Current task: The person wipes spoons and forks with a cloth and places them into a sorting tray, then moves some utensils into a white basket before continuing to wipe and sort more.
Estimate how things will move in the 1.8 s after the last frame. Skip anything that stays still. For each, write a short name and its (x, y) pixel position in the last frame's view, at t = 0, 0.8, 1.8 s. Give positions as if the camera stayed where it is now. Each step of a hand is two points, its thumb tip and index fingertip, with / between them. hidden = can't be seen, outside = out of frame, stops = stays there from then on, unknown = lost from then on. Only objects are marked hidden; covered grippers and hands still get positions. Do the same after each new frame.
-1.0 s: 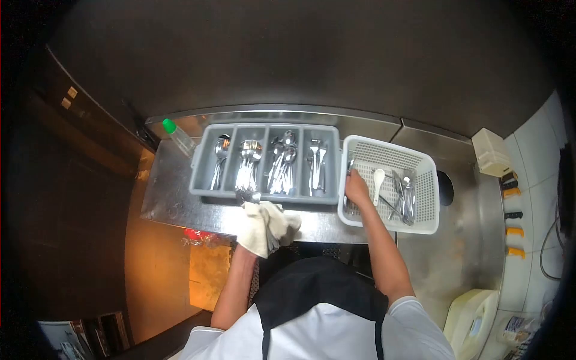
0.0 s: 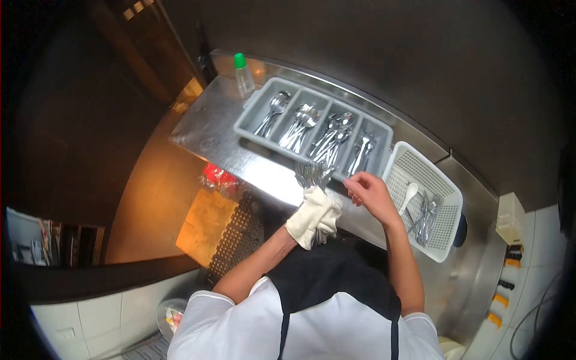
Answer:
cream cloth: (313, 216) (201, 198) (256, 191)
bunch of metal forks: (312, 177) (75, 176) (261, 161)
left hand: (327, 203)/(333, 205) (95, 163)/(106, 159) (262, 190)/(269, 187)
right hand: (341, 190)/(344, 191) (331, 219)/(323, 215) (267, 171)/(272, 168)

